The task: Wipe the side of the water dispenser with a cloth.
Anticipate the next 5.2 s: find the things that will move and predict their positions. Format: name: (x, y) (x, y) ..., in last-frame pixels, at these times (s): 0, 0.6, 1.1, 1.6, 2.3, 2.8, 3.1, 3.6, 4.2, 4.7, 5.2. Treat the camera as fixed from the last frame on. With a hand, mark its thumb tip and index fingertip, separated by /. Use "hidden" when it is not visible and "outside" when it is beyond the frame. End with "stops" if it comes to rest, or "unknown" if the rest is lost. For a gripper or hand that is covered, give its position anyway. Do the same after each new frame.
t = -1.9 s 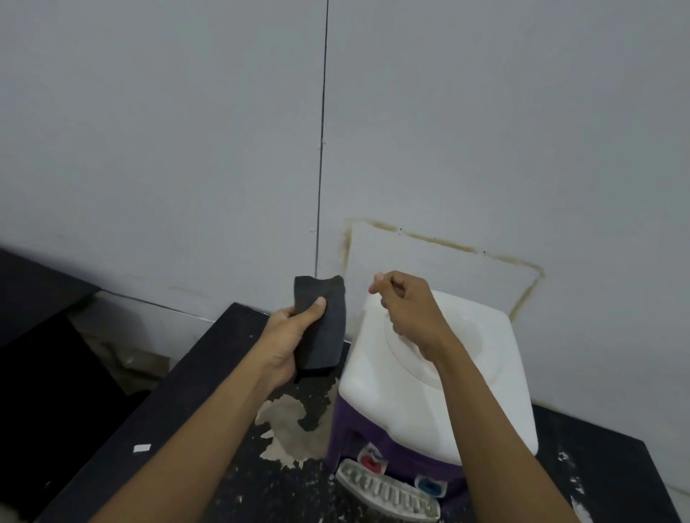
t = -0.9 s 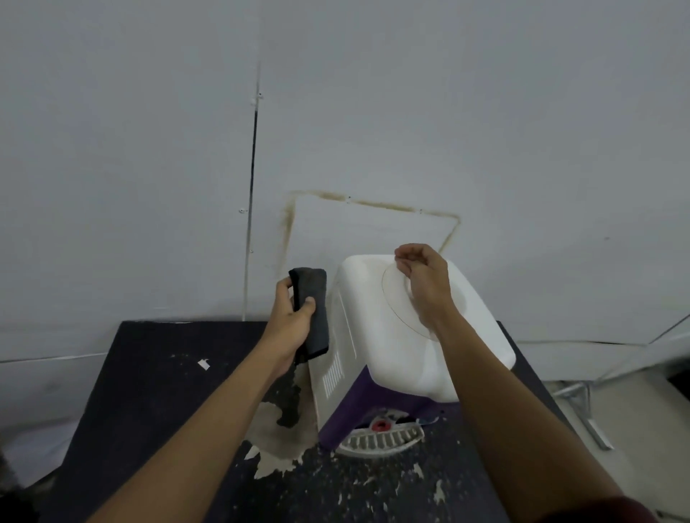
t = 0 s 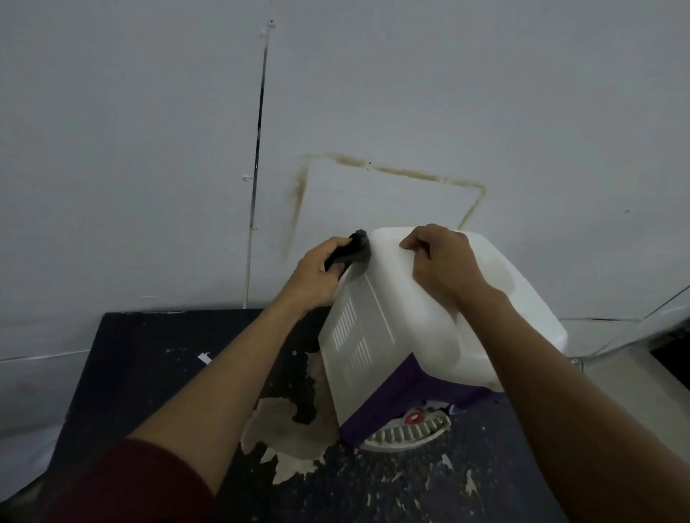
dark grey folded cloth: (350, 251) (357, 266) (361, 288) (402, 348) (413, 343) (408, 360) (387, 387) (359, 404) (347, 414) (343, 423) (339, 401)
left hand: (337, 265)/(353, 244) (348, 283)/(356, 261) (358, 305)/(357, 272) (388, 382)/(390, 342) (404, 376)/(403, 337) (391, 394)/(396, 353) (376, 430)/(375, 379) (347, 438)/(354, 397) (339, 436)/(340, 406) (339, 442)/(333, 413) (335, 420)/(331, 393)
right hand: (426, 247)/(406, 245) (419, 250)/(403, 246) (424, 255)/(405, 250) (419, 255)/(403, 251) (415, 254)/(402, 249) (415, 259)/(404, 254) (436, 286)/(419, 277) (423, 314)/(423, 292) (394, 359)/(435, 318) (392, 366)/(434, 321) (402, 361)/(433, 328)

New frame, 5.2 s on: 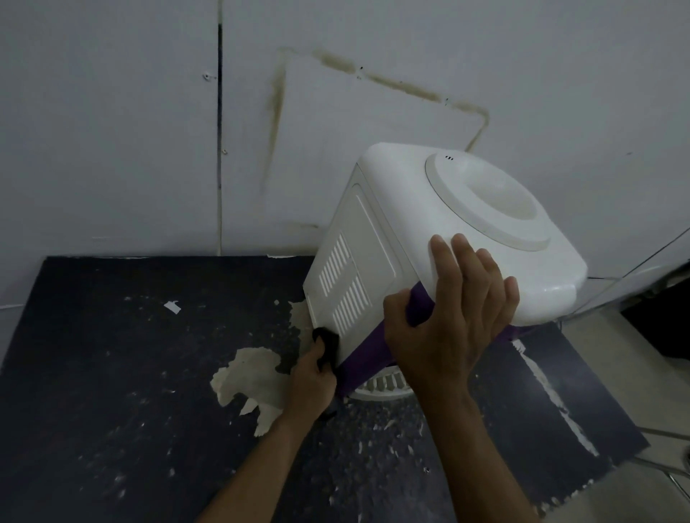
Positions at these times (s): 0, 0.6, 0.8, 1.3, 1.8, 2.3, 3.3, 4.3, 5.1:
dark grey folded cloth: (327, 348) (305, 318) (310, 331) (306, 335) (303, 323) (322, 296) (346, 198) (369, 321) (320, 269)
left hand: (324, 367)/(318, 340) (310, 306)/(304, 281) (310, 324)/(307, 300) (307, 329)/(305, 305) (308, 309)/(303, 286) (323, 282)/(314, 264) (346, 209)/(343, 189) (369, 343)/(363, 310) (319, 270)/(315, 254)
right hand: (403, 287)/(442, 244) (399, 277)/(437, 238) (399, 277)/(437, 236) (398, 279)/(441, 235) (390, 287)/(437, 237) (391, 289)/(439, 238) (397, 292)/(438, 239) (419, 299)/(437, 241) (409, 299)/(436, 239)

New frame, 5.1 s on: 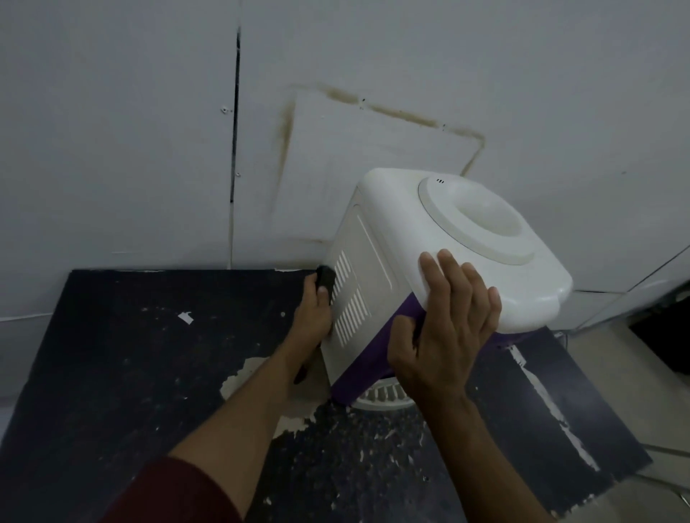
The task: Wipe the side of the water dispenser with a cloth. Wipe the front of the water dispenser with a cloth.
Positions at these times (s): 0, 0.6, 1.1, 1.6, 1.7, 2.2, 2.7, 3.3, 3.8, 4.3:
dark grey folded cloth: (325, 284) (318, 293) (328, 324) (364, 303) (372, 321) (381, 329) (396, 297) (343, 431) (418, 474) (431, 437)
left hand: (323, 285)/(320, 269) (317, 292)/(319, 282) (328, 333)/(329, 317) (366, 322)/(367, 308) (377, 349)/(377, 326) (383, 346)/(389, 335) (393, 280)/(395, 262) (340, 384)/(344, 357) (415, 419)/(432, 407) (433, 409)/(435, 389)
right hand: (404, 314)/(429, 259) (400, 308)/(428, 257) (403, 312)/(430, 258) (401, 314)/(428, 259) (405, 319)/(429, 260) (436, 315)/(430, 256) (456, 325)/(434, 263) (465, 418)/(466, 411) (473, 424)/(446, 430) (454, 396)/(438, 412)

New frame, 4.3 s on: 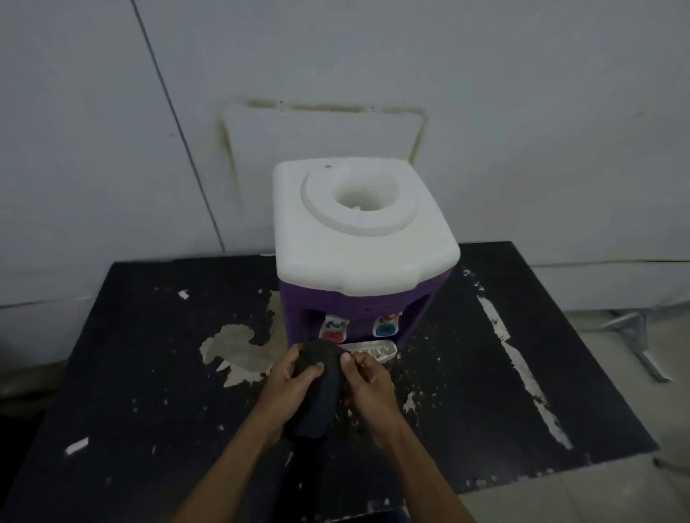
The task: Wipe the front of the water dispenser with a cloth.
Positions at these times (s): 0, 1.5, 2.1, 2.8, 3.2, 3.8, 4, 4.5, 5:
dark grey folded cloth: (317, 386) (348, 419) (338, 394) (293, 277) (307, 289) (378, 281) (387, 286) (337, 294) (399, 293)
left hand: (321, 364)/(324, 348) (332, 397)/(347, 379) (323, 382)/(338, 361) (308, 294)/(294, 263) (322, 301)/(310, 274) (388, 289)/(401, 271) (395, 299)/(410, 280) (349, 304)/(349, 279) (427, 309)/(434, 285)
right hand: (343, 355)/(337, 369) (365, 386)/(356, 382) (366, 350)/(352, 347) (459, 269)/(439, 240) (459, 271)/(438, 243) (458, 270)/(437, 246) (455, 266)/(437, 246) (456, 276)/(436, 247) (471, 270)/(438, 244)

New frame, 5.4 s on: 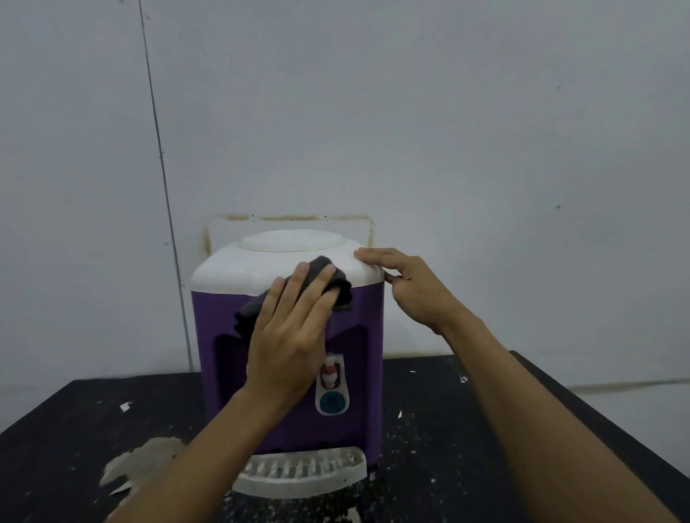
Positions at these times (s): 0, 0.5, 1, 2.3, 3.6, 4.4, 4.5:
dark grey folded cloth: (302, 295) (327, 313) (287, 310) (210, 305) (194, 432) (214, 375) (207, 346)
left hand: (309, 306)/(326, 284) (349, 330)/(364, 318) (299, 324)/(315, 306) (209, 335)/(221, 307) (200, 457)/(226, 438) (216, 399)/(212, 370) (208, 367)/(204, 341)
right hand: (400, 291)/(356, 259) (405, 292)/(359, 258) (390, 295)/(359, 256) (273, 271)/(253, 256) (274, 282)/(254, 263) stops

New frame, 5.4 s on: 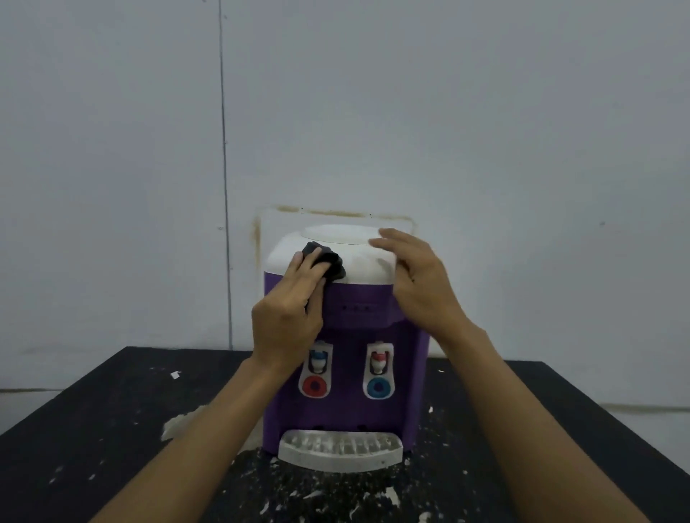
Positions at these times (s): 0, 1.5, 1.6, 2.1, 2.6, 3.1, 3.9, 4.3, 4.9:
dark grey folded cloth: (322, 263) (393, 404) (392, 420) (389, 422) (429, 354) (439, 317) (410, 453) (389, 469) (420, 423)
left hand: (319, 280)/(326, 259) (406, 450)/(428, 432) (406, 467)/(428, 449) (401, 462)/(426, 439) (434, 367)/(442, 361) (416, 325)/(431, 310) (392, 405)/(397, 394) (362, 426)/(366, 419) (365, 392)/(373, 392)
right hand: (405, 266)/(375, 243) (454, 294)/(428, 266) (452, 294)/(428, 265) (456, 295)/(429, 264) (467, 297)/(427, 263) (459, 291)/(428, 256) (406, 421)/(391, 407) (378, 433)/(375, 422) (425, 397)/(418, 394)

